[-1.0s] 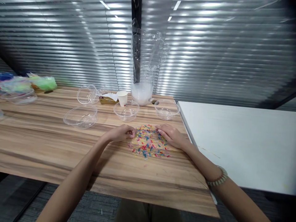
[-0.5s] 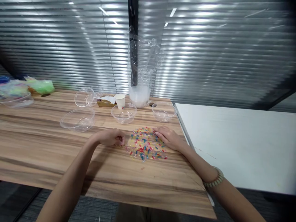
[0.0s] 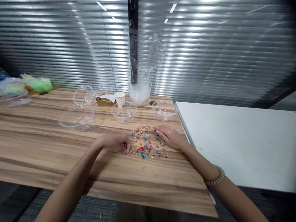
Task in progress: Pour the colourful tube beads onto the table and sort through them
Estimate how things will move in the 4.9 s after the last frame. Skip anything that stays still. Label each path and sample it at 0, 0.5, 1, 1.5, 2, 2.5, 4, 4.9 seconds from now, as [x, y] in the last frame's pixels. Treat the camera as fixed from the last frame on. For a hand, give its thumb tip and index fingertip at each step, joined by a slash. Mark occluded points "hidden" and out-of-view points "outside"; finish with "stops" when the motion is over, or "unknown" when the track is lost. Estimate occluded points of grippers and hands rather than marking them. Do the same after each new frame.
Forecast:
left hand: [120, 149]/[125, 156] [127, 153]/[130, 155] [131, 153]/[132, 153] [128, 154]/[128, 151] [128, 145]/[128, 143] [128, 142]/[129, 143] [135, 147]/[135, 144] [130, 150]/[128, 146]

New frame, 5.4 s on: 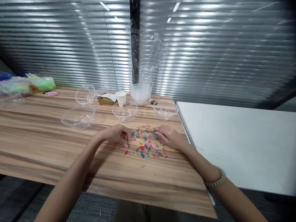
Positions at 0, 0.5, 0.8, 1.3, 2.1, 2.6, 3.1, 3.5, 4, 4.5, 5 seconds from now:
left hand: [128, 148]/[128, 142] [128, 139]/[130, 139] [131, 140]/[135, 140] [132, 139]/[134, 142] [127, 142]/[131, 146] [129, 141]/[132, 143] stops

